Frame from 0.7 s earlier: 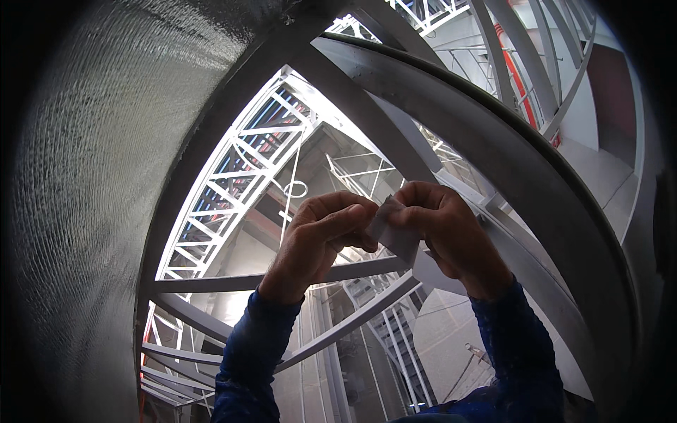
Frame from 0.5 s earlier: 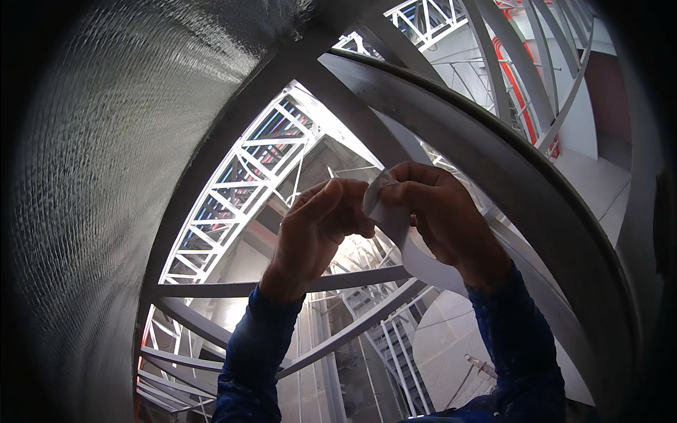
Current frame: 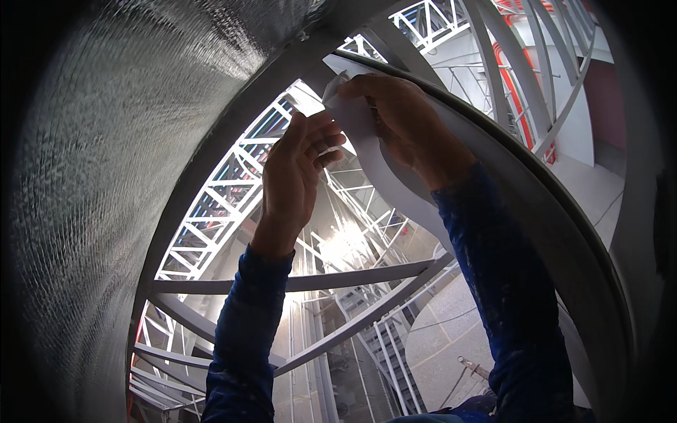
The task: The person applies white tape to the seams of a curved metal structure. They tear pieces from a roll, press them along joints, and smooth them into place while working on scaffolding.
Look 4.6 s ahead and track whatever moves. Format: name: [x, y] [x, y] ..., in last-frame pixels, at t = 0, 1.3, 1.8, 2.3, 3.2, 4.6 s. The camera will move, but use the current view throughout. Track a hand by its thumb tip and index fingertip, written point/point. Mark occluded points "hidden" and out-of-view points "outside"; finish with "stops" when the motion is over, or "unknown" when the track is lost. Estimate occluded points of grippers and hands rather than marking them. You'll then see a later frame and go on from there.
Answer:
strip of white-backed tape: [381, 174] [363, 155] [305, 221] [368, 271] [367, 246] [400, 182]
left hand: [288, 115]/[329, 116] [310, 73]/[307, 65] [310, 151]/[311, 144] [364, 258]/[373, 248] [358, 212]/[345, 206] [356, 133]/[352, 113]
right hand: [345, 86]/[337, 91] [316, 49]/[311, 53] [315, 112]/[322, 130] [384, 253]/[384, 259] [392, 232]/[394, 231] [384, 157]/[393, 163]

